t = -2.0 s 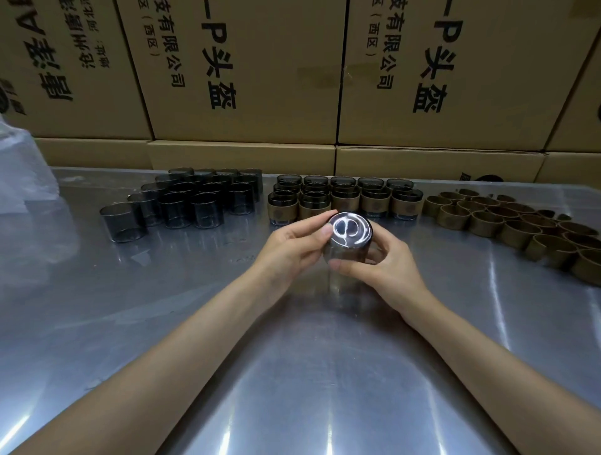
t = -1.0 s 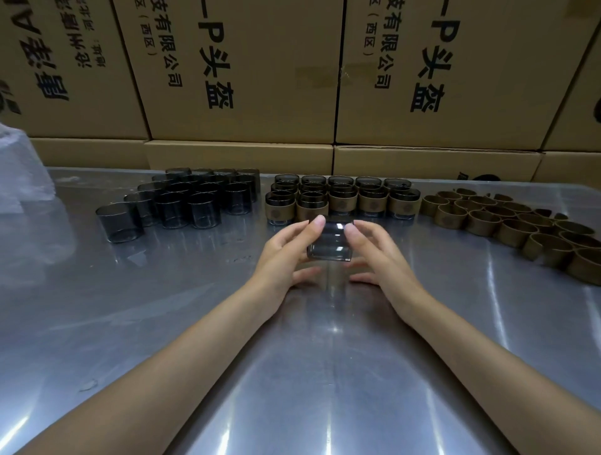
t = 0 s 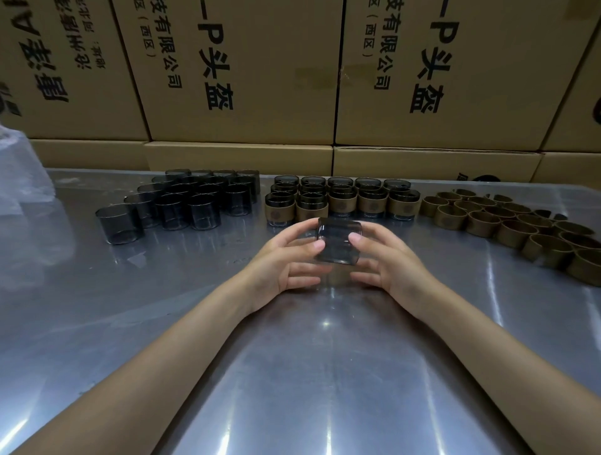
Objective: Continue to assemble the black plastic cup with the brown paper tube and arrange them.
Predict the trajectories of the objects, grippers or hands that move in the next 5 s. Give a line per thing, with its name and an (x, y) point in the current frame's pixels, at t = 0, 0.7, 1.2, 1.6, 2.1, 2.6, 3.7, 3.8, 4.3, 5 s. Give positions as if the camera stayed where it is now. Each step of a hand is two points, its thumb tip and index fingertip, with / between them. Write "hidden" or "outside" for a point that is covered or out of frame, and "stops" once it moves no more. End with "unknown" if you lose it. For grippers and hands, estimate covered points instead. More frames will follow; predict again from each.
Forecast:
smoky black plastic cup: (337, 241) (334, 248) (335, 250) (337, 260) (335, 262) (335, 262) (335, 262) (335, 262) (336, 261) (337, 250)
brown paper tube sleeve: (450, 217) (450, 217) (450, 217) (450, 217) (450, 217) (456, 216) (342, 225) (343, 225) (343, 224) (339, 220)
left hand: (328, 243)/(324, 221) (325, 262)/(325, 219) (342, 265)/(332, 235) (337, 246)/(321, 221) (331, 237)/(325, 226) (326, 231)/(326, 223) (334, 230)/(343, 227) (333, 230)/(343, 230) (339, 230)/(350, 235) (329, 227)/(327, 217)
right hand: (346, 237)/(342, 224) (342, 243)/(335, 230) (330, 277)/(334, 239) (351, 252)/(352, 227) (415, 228)/(425, 218) (415, 214)/(440, 210) (341, 255)/(340, 247) (343, 250)/(339, 230) (352, 235)/(351, 210) (351, 234)/(334, 227)

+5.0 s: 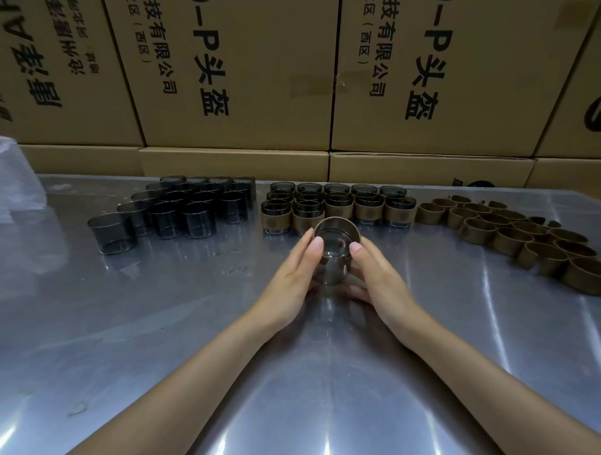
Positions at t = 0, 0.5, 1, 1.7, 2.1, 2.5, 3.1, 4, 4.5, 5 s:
smoky black plastic cup: (333, 260) (336, 255) (342, 250) (349, 267) (344, 288) (344, 285) (350, 251) (339, 219) stops
brown paper tube sleeve: (336, 238) (338, 236) (343, 244) (348, 266) (344, 272) (345, 282) (348, 257) (337, 224) (338, 223) (344, 225)
left hand: (326, 239)/(324, 227) (321, 239)/(307, 219) (326, 244)/(333, 246) (333, 267)/(357, 263) (309, 224)/(338, 271) (336, 244)/(333, 273) (306, 243)/(294, 219) (292, 230)/(286, 203) (289, 229)/(274, 196) (235, 237)/(230, 225)
right hand: (347, 245)/(331, 237) (359, 237)/(346, 227) (361, 241)/(339, 236) (376, 260)/(339, 251) (362, 228)/(338, 262) (345, 242)/(358, 272) (343, 247)/(355, 251) (337, 214)/(340, 210) (343, 220)/(360, 202) (343, 270)/(341, 268)

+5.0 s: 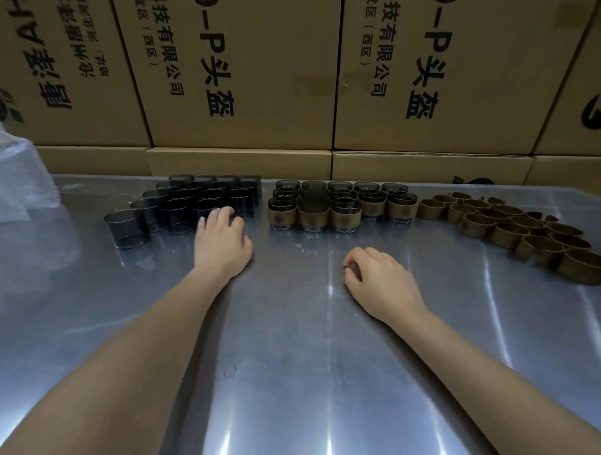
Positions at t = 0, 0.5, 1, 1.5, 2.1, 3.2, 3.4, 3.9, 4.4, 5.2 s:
smoky black plastic cup: (208, 208) (210, 206) (313, 250) (348, 246) (349, 258) (347, 256) (351, 249) (347, 244) (348, 234) (336, 238)
left hand: (244, 232)/(239, 221) (233, 228)/(226, 225) (323, 274)/(330, 260) (359, 257)/(336, 214) (361, 229)/(345, 238) (349, 220)/(341, 236) (330, 218)/(347, 229) (360, 240)/(341, 224) (311, 219)/(345, 233) (357, 238)/(337, 217)
right hand: (348, 262)/(346, 261) (345, 260)/(344, 256) (326, 274)/(338, 241) (334, 272)/(338, 226) (324, 284)/(324, 240) (322, 278)/(328, 236) (325, 267)/(332, 230) (331, 263)/(336, 237) (319, 257)/(343, 219) (326, 263)/(330, 218)

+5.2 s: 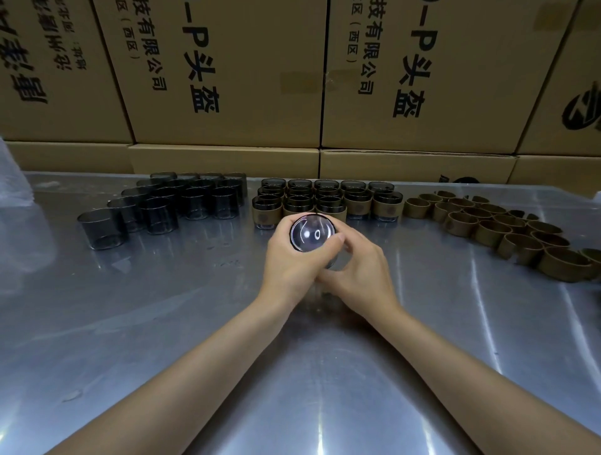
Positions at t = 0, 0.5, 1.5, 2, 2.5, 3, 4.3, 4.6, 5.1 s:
smoky black plastic cup: (314, 237) (324, 235) (318, 241) (317, 243) (322, 237) (321, 251) (317, 246) (318, 261) (320, 265)
left hand: (340, 237)/(320, 216) (311, 218)/(318, 203) (310, 212)/(305, 220) (303, 214)/(308, 233) (317, 246)/(309, 219) (322, 232)/(321, 240) (326, 250)/(305, 201) (333, 261)/(309, 215) (317, 237)/(316, 225)
right hand: (308, 263)/(312, 217) (304, 253)/(318, 217) (307, 246)/(314, 226) (316, 261)/(323, 219) (344, 213)/(323, 223) (322, 254)/(334, 205) (304, 263)/(329, 231) (297, 279)/(322, 236) (391, 236)/(391, 219)

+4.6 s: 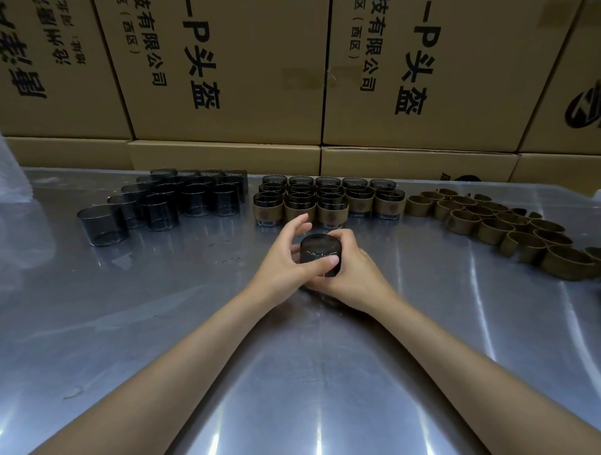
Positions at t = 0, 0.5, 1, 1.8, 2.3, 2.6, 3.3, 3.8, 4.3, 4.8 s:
smoky black plastic cup: (320, 258) (322, 263) (322, 263) (322, 263) (322, 263) (322, 263) (325, 259) (321, 260) (327, 249) (334, 248)
brown paper tube sleeve: (464, 221) (464, 221) (466, 221) (351, 216) (318, 240) (330, 234) (330, 238) (323, 235) (327, 226) (333, 234)
left hand: (335, 259)/(311, 212) (320, 234)/(319, 221) (316, 232)/(322, 224) (298, 223)/(305, 216) (297, 216)/(319, 213) (309, 217)/(332, 213) (322, 228)/(324, 223) (321, 237)/(326, 233) (310, 225)/(333, 229) (316, 230)/(310, 220)
right hand: (299, 277)/(324, 233) (393, 233)/(393, 216) (438, 227)/(454, 219) (338, 239)/(340, 237) (303, 271)/(321, 225) (327, 251)/(333, 211) (339, 239)/(327, 212) (337, 231)/(320, 229) (344, 224)/(323, 226) (356, 224)/(350, 206)

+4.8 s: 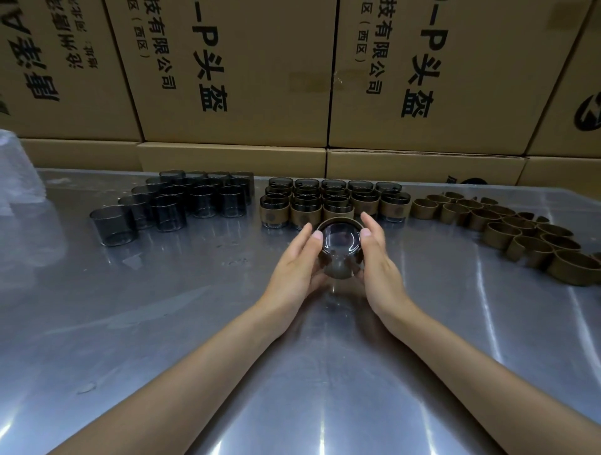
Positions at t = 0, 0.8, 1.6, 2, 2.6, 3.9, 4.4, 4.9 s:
smoky black plastic cup: (340, 250) (335, 247) (340, 267) (337, 281) (337, 281) (372, 217) stops
brown paper tube sleeve: (340, 237) (335, 240) (340, 257) (336, 265) (336, 266) (372, 220) stops
left hand: (322, 233)/(316, 223) (323, 231)/(341, 250) (325, 222)/(338, 255) (309, 218)/(319, 270) (311, 216)/(318, 267) (282, 214)/(259, 202) (279, 217)/(255, 200) (277, 228)/(275, 215)
right hand: (361, 227)/(356, 209) (356, 245)/(327, 241) (360, 215)/(323, 246) (348, 213)/(344, 251) (349, 212)/(344, 255) (369, 209)/(390, 202) (366, 211)/(389, 206) (387, 222)/(386, 218)

